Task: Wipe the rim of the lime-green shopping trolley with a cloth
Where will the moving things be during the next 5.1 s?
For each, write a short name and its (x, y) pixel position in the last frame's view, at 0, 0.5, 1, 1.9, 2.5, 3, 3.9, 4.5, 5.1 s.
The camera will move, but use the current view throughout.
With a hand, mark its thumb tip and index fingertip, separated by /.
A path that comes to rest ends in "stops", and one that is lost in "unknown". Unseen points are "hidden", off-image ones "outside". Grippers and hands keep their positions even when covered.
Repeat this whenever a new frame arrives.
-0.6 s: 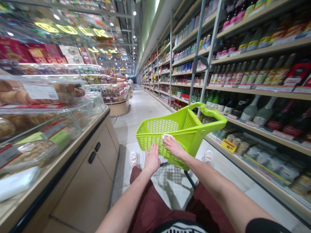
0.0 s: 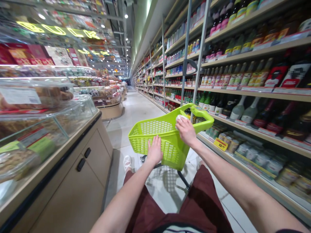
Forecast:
lime-green shopping trolley: (165, 139) (165, 139) (165, 142) (167, 143) (171, 144) (171, 144) (174, 144) stops
small white cloth: (180, 118) (180, 126) (176, 131) (175, 137) (166, 143) (148, 143) (166, 143) (181, 141) (174, 141)
left hand: (160, 151)/(160, 138) (167, 145)/(165, 133) (179, 136)/(175, 123) (174, 140)/(175, 135) (163, 146)/(165, 138) (146, 146)/(148, 140) (163, 147)/(165, 139) (182, 144)/(183, 137) (172, 145)/(174, 138)
right hand: (180, 129)/(175, 125) (178, 133)/(175, 132) (179, 137)/(175, 124) (185, 139)/(183, 128) (177, 144)/(175, 140) (177, 146)/(174, 140) (179, 147)/(175, 141) (185, 144)/(181, 135) (188, 143)/(185, 137)

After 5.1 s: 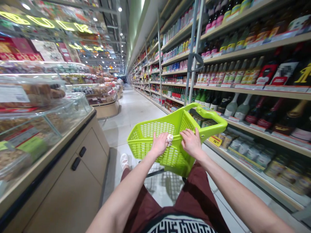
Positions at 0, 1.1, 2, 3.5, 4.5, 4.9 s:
lime-green shopping trolley: (169, 139) (167, 135) (171, 132) stops
small white cloth: (170, 138) (147, 145) hidden (161, 148) (173, 148) (163, 145)
left hand: (168, 142)/(169, 135) (144, 147)/(146, 143) unknown
right hand: (183, 139)/(180, 134) (167, 144)/(164, 135) (173, 142)/(172, 139) (172, 150)/(170, 148) (177, 147)/(173, 140) (176, 143)/(173, 136)

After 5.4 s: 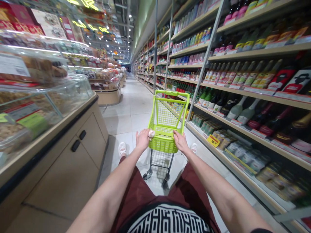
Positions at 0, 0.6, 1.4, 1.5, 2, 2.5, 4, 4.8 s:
lime-green shopping trolley: (168, 124) (165, 123) (162, 124) (162, 124) (162, 124) (162, 124) (174, 122) (173, 122)
small white cloth: (151, 134) (148, 131) (145, 152) (145, 152) (145, 142) (147, 134) (174, 137) (169, 142)
left hand: (149, 137)/(152, 132) (146, 134)/(148, 129) (145, 150)/(147, 149) (145, 149)/(146, 147) (142, 151)/(143, 150) (143, 152)/(143, 151) (160, 160)/(161, 147) (160, 157)/(160, 145)
right hand: (175, 136)/(172, 132) (171, 135)/(169, 132) (146, 155)/(144, 146) (145, 155)/(146, 144) (149, 145)/(145, 138) (145, 145)/(140, 145) (172, 148)/(167, 144) (168, 150)/(164, 148)

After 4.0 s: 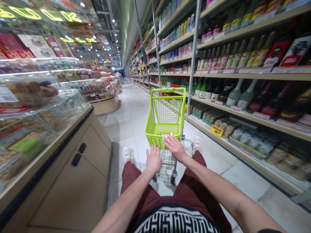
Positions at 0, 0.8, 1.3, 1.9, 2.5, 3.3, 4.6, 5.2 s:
small white cloth: (169, 136) (166, 141) (160, 141) (153, 142) (164, 145) (174, 137) (155, 142) (155, 142)
left hand: (160, 161)/(159, 148) (159, 159)/(158, 146) (152, 157)/(150, 145) (148, 158)/(147, 145) (156, 158)/(156, 146) (163, 157)/(163, 145) (150, 156)/(147, 144) (150, 150)/(149, 138)
right hand: (169, 148)/(163, 145) (167, 150)/(162, 148) (159, 151)/(155, 149) (152, 151)/(149, 150) (164, 152)/(159, 151) (176, 146)/(170, 143) (153, 151)/(150, 149) (157, 148)/(151, 146)

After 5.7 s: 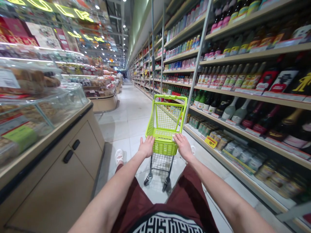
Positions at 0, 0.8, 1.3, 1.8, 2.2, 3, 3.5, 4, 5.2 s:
lime-green shopping trolley: (166, 126) (165, 128) (163, 129) (160, 127) (159, 126) (159, 127) (161, 123) (165, 118) (162, 119)
small white cloth: (175, 137) (173, 138) (175, 140) (167, 140) (173, 140) (173, 141) (182, 132) (188, 130) (190, 131)
left hand: (151, 150)/(155, 139) (148, 149)/(150, 139) (152, 154)/(154, 142) (152, 152)/(157, 142) (156, 153)/(162, 142) (160, 144)/(165, 136) (162, 136)/(167, 128) (164, 133)/(168, 124) (189, 132)/(189, 131)
right hand: (177, 143)/(171, 137) (172, 146)/(170, 139) (177, 145)/(175, 137) (170, 145)/(168, 138) (175, 145)/(173, 138) (177, 148)/(173, 140) (183, 137)/(182, 132) (188, 132)/(189, 127) (191, 133)/(192, 127)

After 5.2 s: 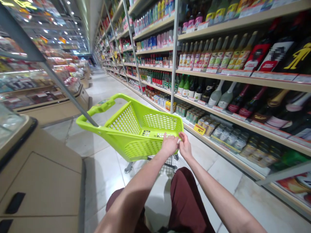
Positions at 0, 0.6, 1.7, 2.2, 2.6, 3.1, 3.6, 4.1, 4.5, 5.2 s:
small white cloth: (179, 140) (162, 140) (148, 139) (133, 135) (125, 134) (120, 133) (121, 134) (143, 138) (130, 137) (149, 138)
left hand: (178, 143)/(178, 139) (158, 140)/(161, 134) (150, 139)/(151, 136) (132, 136)/(135, 132) (126, 133)/(126, 128) (121, 131)/(122, 129) (122, 132)/(122, 128) (143, 138)/(144, 132) (127, 142)/(128, 133) (131, 142)/(132, 131)
right hand: (181, 142)/(180, 133) (166, 143)/(166, 136) (175, 145)/(172, 139) (156, 145)/(153, 138) (157, 146)/(154, 139) (158, 145)/(153, 137) (161, 145)/(155, 137) (146, 144)/(143, 135) (130, 138)/(129, 133) (149, 139)/(148, 136)

